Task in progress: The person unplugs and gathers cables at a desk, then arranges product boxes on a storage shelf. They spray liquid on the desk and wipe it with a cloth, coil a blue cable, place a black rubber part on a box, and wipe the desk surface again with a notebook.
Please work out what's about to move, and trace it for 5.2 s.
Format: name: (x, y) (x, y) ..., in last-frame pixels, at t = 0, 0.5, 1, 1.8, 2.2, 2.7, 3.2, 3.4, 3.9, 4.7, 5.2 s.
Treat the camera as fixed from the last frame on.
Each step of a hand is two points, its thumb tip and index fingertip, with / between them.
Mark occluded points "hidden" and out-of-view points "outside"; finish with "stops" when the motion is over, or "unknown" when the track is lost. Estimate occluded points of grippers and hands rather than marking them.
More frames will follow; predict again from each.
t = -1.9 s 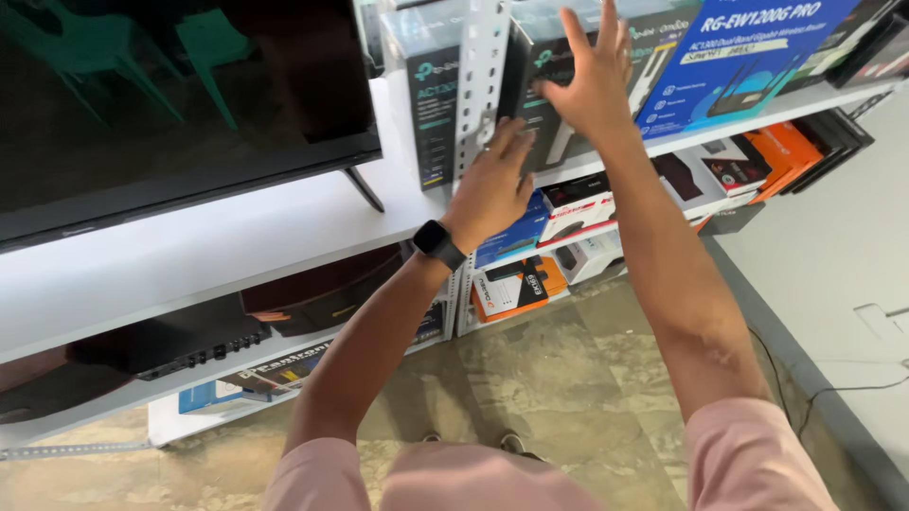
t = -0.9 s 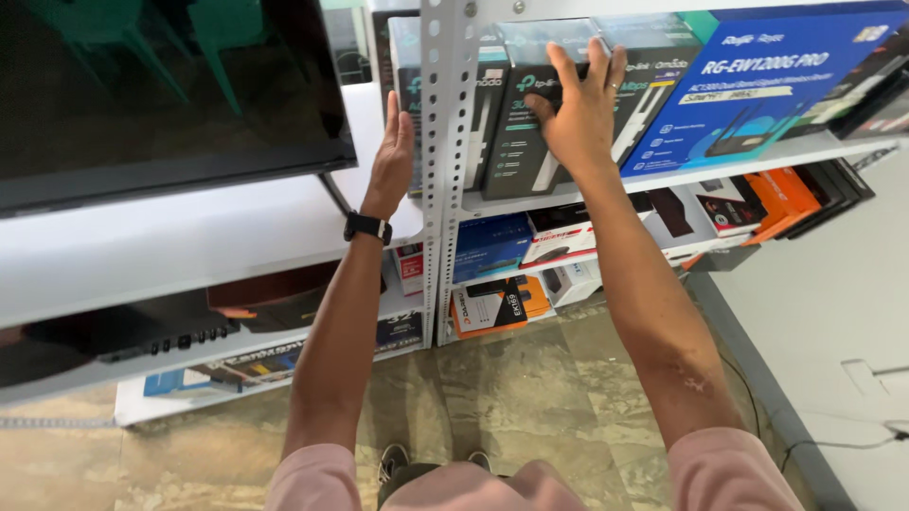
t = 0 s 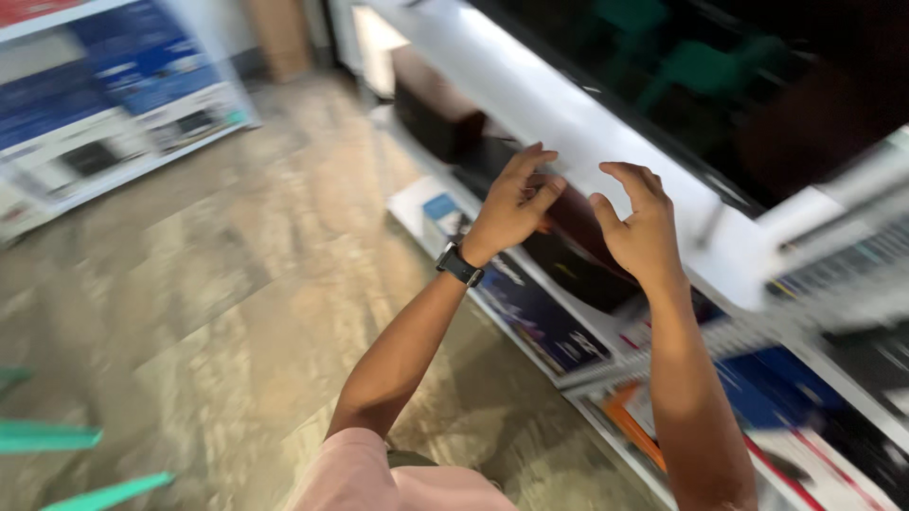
left hand: (559, 182)/(554, 153) (255, 73)/(251, 58) (140, 22)/(137, 10) outside outside outside outside outside outside outside outside
right hand: (595, 197)/(602, 166) (321, 84)/(317, 29) (174, 23)/outside outside outside outside outside outside outside outside outside

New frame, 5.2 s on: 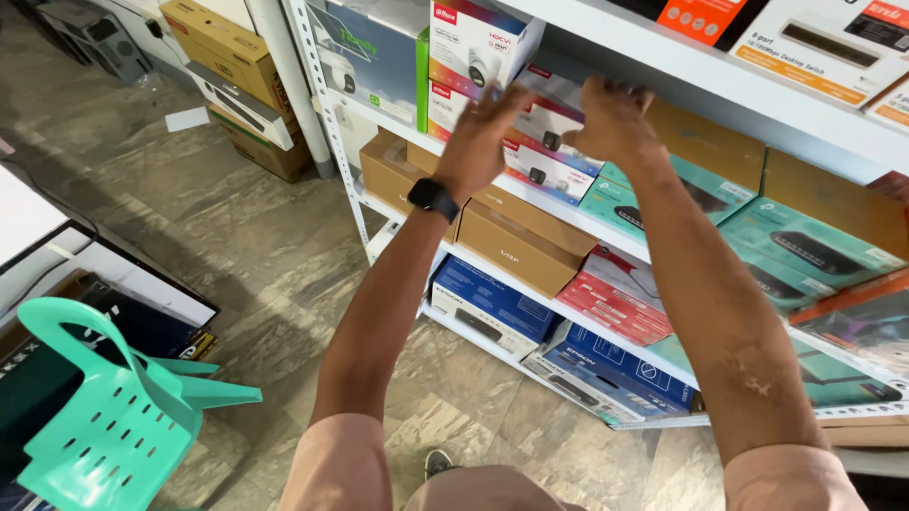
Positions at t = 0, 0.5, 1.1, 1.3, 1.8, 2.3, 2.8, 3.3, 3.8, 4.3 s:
flat white Dahua bullet camera box: (557, 128) (561, 110) (570, 116) (566, 115) (566, 107) (573, 111) (596, 103) stops
white Dahua dome camera box: (479, 50) (479, 50) (492, 36) (494, 39) (496, 39) (510, 47) (522, 41) stops
left hand: (495, 134)/(526, 90) (470, 108)/(457, 45) (491, 79)/(531, 17) (512, 99)/(512, 13) (516, 45)/(530, 8) (545, 66)/(539, 2) outside outside outside outside
right hand: (554, 140)/(589, 68) (575, 140)/(593, 77) (570, 136)/(575, 79) (566, 131)/(572, 73) (569, 121)/(575, 72) (574, 122)/(587, 76) outside outside outside outside

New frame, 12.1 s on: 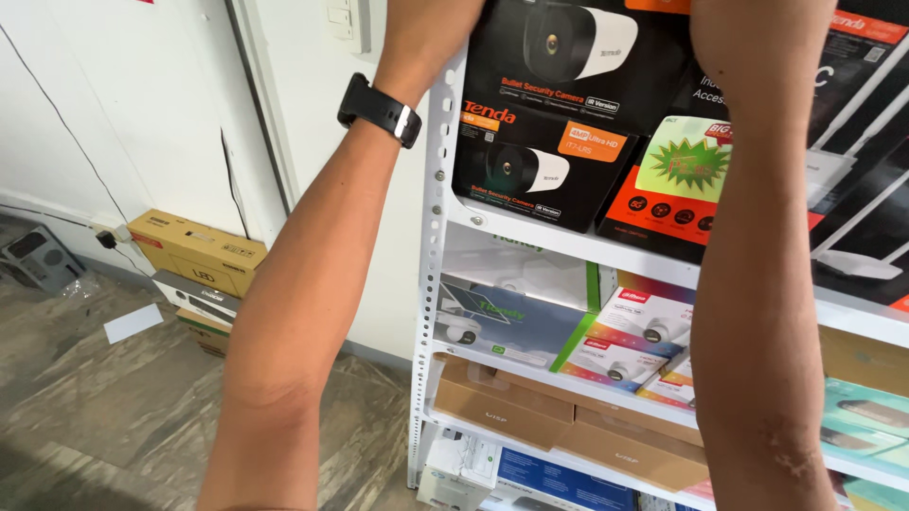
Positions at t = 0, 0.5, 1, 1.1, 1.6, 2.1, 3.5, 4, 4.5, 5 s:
black Tenda bullet camera box: (575, 51) (575, 54) (510, 61) hidden hidden hidden hidden hidden hidden hidden
left hand: outside/(469, 7) (502, 7)/(487, 19) (452, 30)/(441, 38) (433, 70)/(412, 52) (219, 321)/(183, 299) (17, 462)/(0, 450) outside outside outside outside

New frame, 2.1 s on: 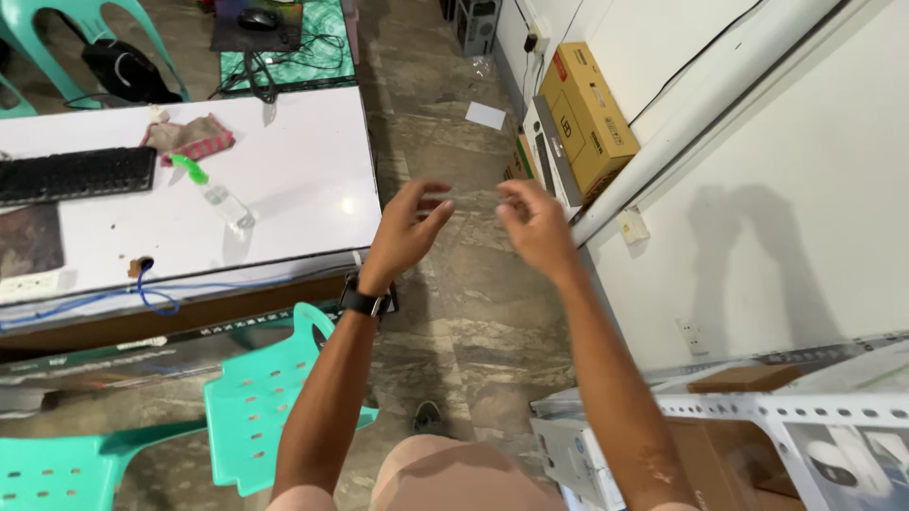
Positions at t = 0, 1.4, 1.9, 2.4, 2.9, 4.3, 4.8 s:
coiled black cable: (261, 78) (261, 78) (261, 78) (263, 76) (203, 15) (209, 22) (227, 22)
gray and pink striped cloth: (189, 138) (189, 138) (189, 138) (189, 138) (189, 138) (189, 138) (233, 104)
left hand: (450, 206)/(446, 188) (377, 90)/(369, 88) (284, 45)/(273, 44) (280, 56)/(255, 62) (216, 3)/(212, 16) (223, 19)/(198, 6) (246, 65)/(244, 65)
right hand: (502, 210)/(501, 189) (414, 80)/(404, 71) (350, 48)/(342, 45) (313, 57)/(305, 60) (259, 25)/(242, 25) (207, 20)/(211, 32) (252, 64)/(273, 77)

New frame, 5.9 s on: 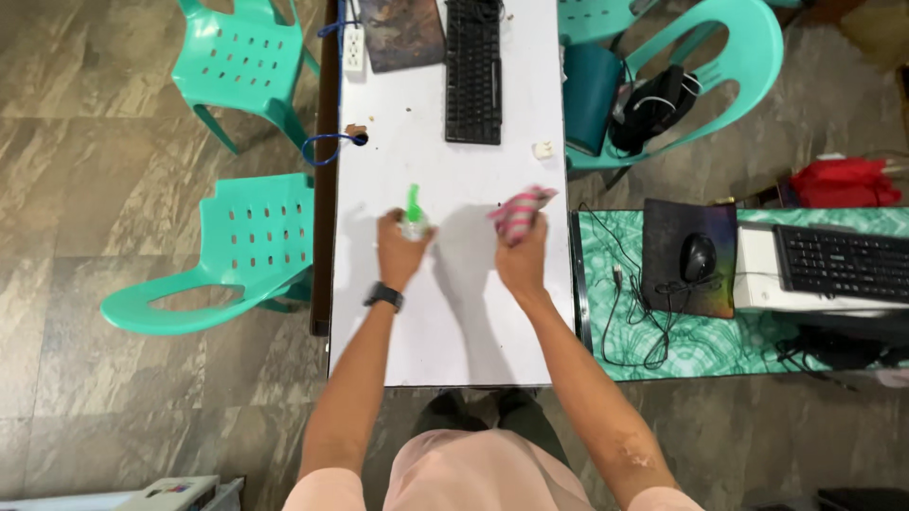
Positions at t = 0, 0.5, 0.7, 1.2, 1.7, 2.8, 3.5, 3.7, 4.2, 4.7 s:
gray and pink striped cloth: (520, 213) (544, 266) (543, 262) (541, 282) (541, 282) hidden hidden hidden hidden hidden
clear spray bottle with green trigger: (412, 221) (498, 267) (495, 272) (488, 263) (488, 263) hidden hidden hidden hidden hidden
left hand: (443, 219)/(402, 197) (520, 285)/(491, 257) (508, 302)/(475, 276) (650, 360)/(639, 331) (873, 486)/(877, 458) outside outside outside outside outside
right hand: (503, 229)/(520, 216) (520, 316)/(531, 273) (530, 302)/(541, 265) (685, 363)/(700, 344) (889, 496)/outside outside outside outside outside outside

